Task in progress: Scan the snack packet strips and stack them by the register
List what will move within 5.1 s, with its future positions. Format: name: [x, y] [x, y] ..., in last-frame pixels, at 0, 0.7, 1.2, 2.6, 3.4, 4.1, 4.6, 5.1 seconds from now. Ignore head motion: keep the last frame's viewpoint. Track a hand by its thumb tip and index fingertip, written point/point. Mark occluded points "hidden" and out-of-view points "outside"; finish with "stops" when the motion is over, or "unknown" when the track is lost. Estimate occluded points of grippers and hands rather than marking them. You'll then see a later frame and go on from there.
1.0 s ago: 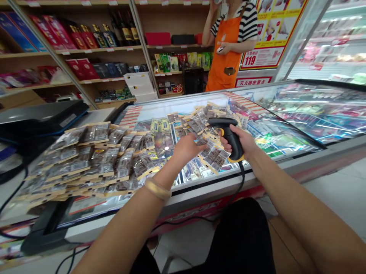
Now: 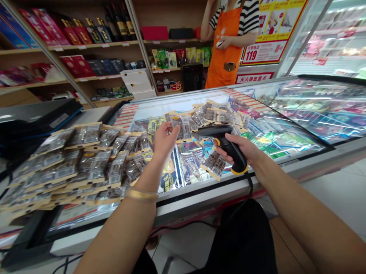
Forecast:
black and yellow barcode scanner: [228, 145] [218, 143] [147, 152] [249, 133] [242, 147] [236, 143] [154, 139] [157, 144]
clear snack packet with tan edges: [181, 127] [168, 130] [103, 152] hidden hidden hidden hidden hidden
clear snack packet with tan edges: [215, 163] [215, 163] [215, 163] [220, 160] [194, 132] [185, 128] [61, 145] [45, 146]
left hand: [179, 126]/[175, 127] [164, 128]/[158, 122] [95, 152]/[95, 137] [225, 160]/[211, 153] [190, 127]/[192, 129] [181, 124]/[184, 122] [55, 134]/[51, 119] [65, 147]/[66, 134]
right hand: [225, 135]/[216, 145] [216, 135]/[209, 144] [138, 142]/[137, 156] [246, 123]/[238, 132] [239, 139]/[230, 149] [232, 136]/[223, 145] [145, 129]/[146, 142] [150, 135]/[150, 146]

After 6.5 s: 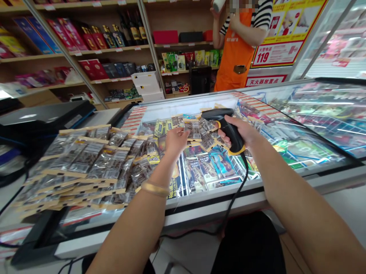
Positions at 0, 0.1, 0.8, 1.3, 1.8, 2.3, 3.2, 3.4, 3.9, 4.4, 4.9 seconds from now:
black and yellow barcode scanner: [228, 127] [227, 128] [222, 135] [222, 133] [195, 128] [147, 142] [205, 126] [220, 125] [222, 128] [219, 133] [214, 138]
clear snack packet with tan edges: [192, 130] [189, 129] [182, 124] [183, 124] [125, 116] [77, 143] hidden hidden hidden hidden hidden
clear snack packet with tan edges: hidden hidden hidden hidden hidden hidden hidden hidden [194, 135] [173, 126] [175, 126]
left hand: [188, 130]/[185, 130] [184, 129]/[183, 129] [178, 126]/[176, 125] [179, 126]/[177, 126] [115, 119]/[119, 119] [64, 142]/[65, 139] [143, 128]/[144, 118] [180, 131]/[176, 128] [190, 137]/[192, 131] [166, 127]/[160, 116] [170, 128]/[163, 118]
right hand: [221, 116]/[217, 126] [220, 117]/[217, 127] [213, 128]/[211, 135] [216, 126]/[213, 136] [188, 116]/[186, 129] [137, 131]/[139, 144] [199, 115]/[196, 127] [217, 116]/[212, 126] [217, 117]/[212, 126] [213, 124]/[209, 133] [208, 130]/[207, 140]

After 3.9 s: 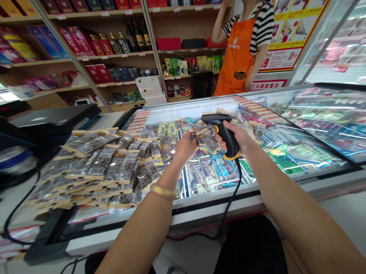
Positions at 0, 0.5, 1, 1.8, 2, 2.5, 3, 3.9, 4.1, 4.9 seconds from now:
black and yellow barcode scanner: [224, 132] [221, 137] [217, 142] [207, 147] [199, 153] [169, 151] [121, 152] [165, 137] [204, 132] [227, 138]
clear snack packet with tan edges: [197, 139] [178, 129] [179, 129] [162, 143] [150, 151] [36, 146] [59, 161] hidden hidden hidden
left hand: [194, 140]/[195, 134] [171, 130]/[165, 120] [174, 131]/[168, 122] [155, 142]/[161, 134] [142, 151]/[149, 141] [8, 151]/[21, 136] [40, 165]/[48, 154] [62, 135]/[62, 119] [154, 135]/[155, 124] [207, 148]/[211, 141]
right hand: [220, 122]/[215, 130] [216, 128]/[212, 137] [211, 134]/[210, 143] [203, 139]/[199, 150] [193, 145]/[191, 156] [159, 141]/[160, 152] [108, 139]/[110, 153] [157, 124]/[156, 137] [199, 120]/[194, 132] [223, 126]/[216, 135]

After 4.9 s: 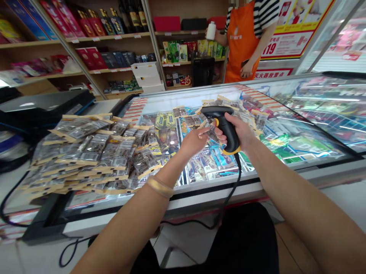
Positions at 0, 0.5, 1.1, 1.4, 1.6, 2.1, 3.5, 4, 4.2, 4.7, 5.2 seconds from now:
black and yellow barcode scanner: [226, 126] [227, 124] [222, 136] [222, 136] [215, 131] [118, 127] [167, 124] [211, 119] [212, 121] stops
clear snack packet with tan edges: [210, 133] [195, 130] [179, 120] [180, 120] [180, 119] outside hidden hidden hidden hidden hidden
clear snack packet with tan edges: hidden hidden hidden hidden hidden hidden hidden [192, 121] [192, 121] [196, 120] [184, 121]
left hand: [205, 137]/[210, 129] [201, 130]/[198, 130] [177, 123]/[176, 117] [178, 123]/[177, 118] [175, 122]/[176, 116] outside [4, 113]/[15, 103] [174, 110]/[174, 104] [180, 112]/[177, 107] [191, 119]/[189, 117] unknown
right hand: [222, 113]/[215, 123] [226, 113]/[218, 124] [215, 127]/[212, 138] [216, 126]/[213, 137] [211, 121]/[205, 132] [102, 111]/[111, 129] [159, 110]/[158, 123] [209, 109]/[204, 118] [208, 110]/[204, 119] [210, 108]/[202, 116] [209, 110]/[203, 119]

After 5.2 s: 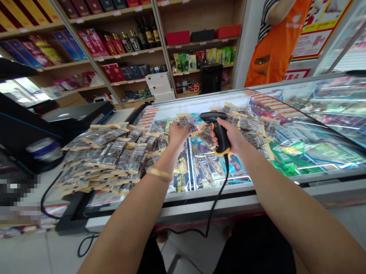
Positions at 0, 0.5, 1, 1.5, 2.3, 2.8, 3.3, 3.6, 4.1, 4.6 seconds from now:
black and yellow barcode scanner: [219, 129] [215, 139] [214, 145] [213, 143] [182, 128] [178, 140] [187, 133] [230, 126] [246, 138] [244, 144]
clear snack packet with tan edges: [192, 128] [175, 131] [172, 131] [172, 132] hidden hidden hidden hidden hidden hidden
clear snack packet with tan edges: hidden hidden hidden hidden hidden hidden hidden [207, 140] [210, 138] [194, 136]
right hand: [216, 118]/[210, 126] [206, 129]/[205, 139] [203, 136]/[205, 146] [203, 135]/[205, 145] [178, 117]/[173, 126] [175, 130]/[171, 139] [183, 123]/[178, 132] [226, 113]/[220, 124] [239, 124]/[232, 136] [235, 132]/[231, 144]

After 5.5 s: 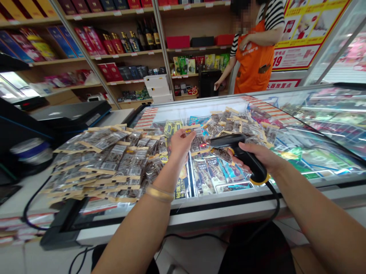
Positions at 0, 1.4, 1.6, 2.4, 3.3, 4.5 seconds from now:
black and yellow barcode scanner: [243, 154] [200, 136] [211, 135] [247, 136] [250, 149] [217, 140]
clear snack packet with tan edges: [197, 140] hidden [167, 131] hidden hidden hidden
clear snack packet with tan edges: hidden hidden hidden [214, 128] [200, 134] [174, 118]
right hand: [236, 146]/[231, 154] [195, 126]/[190, 136] [205, 124]/[201, 134] [243, 122]/[236, 134] [244, 142]/[239, 151] [207, 128]/[205, 141]

